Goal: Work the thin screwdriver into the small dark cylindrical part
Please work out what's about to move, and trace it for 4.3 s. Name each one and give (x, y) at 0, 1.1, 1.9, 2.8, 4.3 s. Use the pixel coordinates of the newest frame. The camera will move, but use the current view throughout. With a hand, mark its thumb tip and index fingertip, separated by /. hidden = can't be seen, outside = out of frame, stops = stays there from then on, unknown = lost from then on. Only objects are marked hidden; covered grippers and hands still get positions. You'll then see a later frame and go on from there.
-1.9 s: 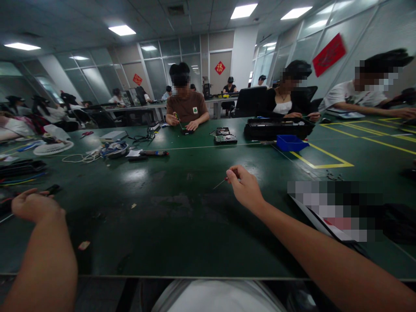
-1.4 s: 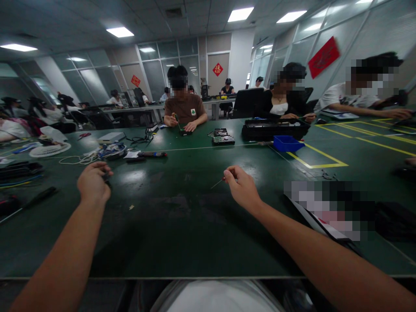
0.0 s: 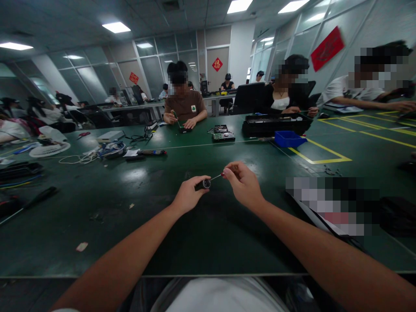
small dark cylindrical part: (203, 184) (201, 182) (202, 183) (201, 182) (195, 175)
left hand: (207, 190)/(211, 177) (205, 188)/(207, 175) (205, 188)/(208, 176) (204, 186)/(208, 174) (201, 177)/(199, 166)
right hand: (225, 169)/(225, 171) (217, 177)/(224, 181) (226, 168)/(222, 169) (225, 167)/(223, 169) (230, 165)/(228, 170)

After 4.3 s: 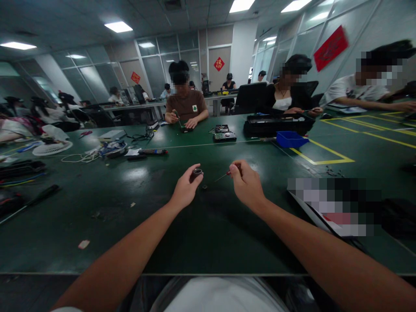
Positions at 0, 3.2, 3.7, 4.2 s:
small dark cylindrical part: (196, 174) (60, 193) (62, 192) (72, 188)
left hand: (202, 177)/(200, 166) (55, 187)/(55, 187) (57, 179)/(58, 182) (69, 185)/(68, 182)

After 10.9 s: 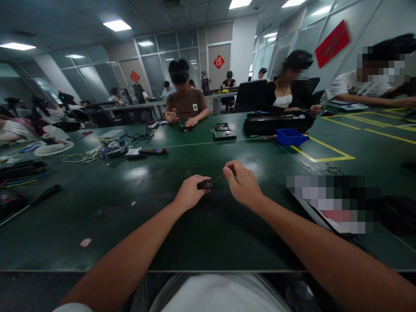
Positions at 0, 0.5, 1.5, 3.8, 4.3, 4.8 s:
small dark cylindrical part: (204, 185) (200, 177) hidden hidden hidden (55, 188)
small dark insert cap: (209, 185) (229, 195) hidden hidden hidden hidden
left hand: (208, 190)/(212, 179) (205, 181)/(205, 171) (233, 199)/(233, 195) unknown

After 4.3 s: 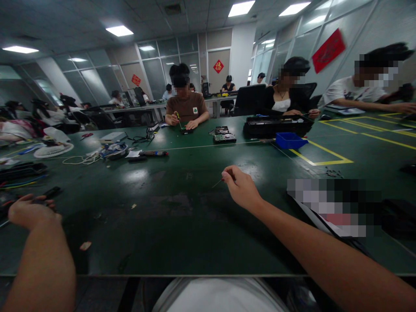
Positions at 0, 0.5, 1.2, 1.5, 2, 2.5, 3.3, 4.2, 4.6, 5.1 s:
small dark cylindrical part: hidden (55, 190) (165, 181) (205, 177) (203, 181) stops
right hand: (224, 173)/(222, 176) (223, 173)/(222, 176) (222, 171)/(222, 176) (224, 171)/(224, 179) (229, 167)/(226, 169) (226, 167)/(225, 170) (232, 169)/(225, 167) (233, 164)/(230, 167) (226, 170)/(225, 170) (231, 168)/(228, 169)

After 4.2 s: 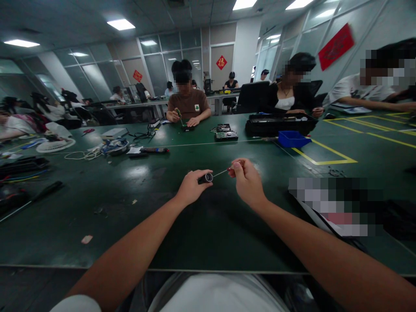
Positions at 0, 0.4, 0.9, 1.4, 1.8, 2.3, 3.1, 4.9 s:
thin red-handled screwdriver: (225, 171) (221, 174) (225, 173) (224, 174) (224, 173) (225, 176) (225, 176) (220, 180)
left hand: (211, 184)/(213, 172) (210, 183)/(212, 172) (211, 185)/(213, 172) (210, 185)/(213, 174) (211, 186)/(214, 175) (210, 189)/(213, 178) (213, 189)/(212, 182) unknown
right hand: (235, 162)/(232, 165) (227, 168)/(226, 168) (232, 166)/(230, 166) (230, 167)/(229, 168) (230, 167)/(228, 168) (230, 167)/(228, 169) (229, 167)/(228, 169) (226, 170)/(224, 173)

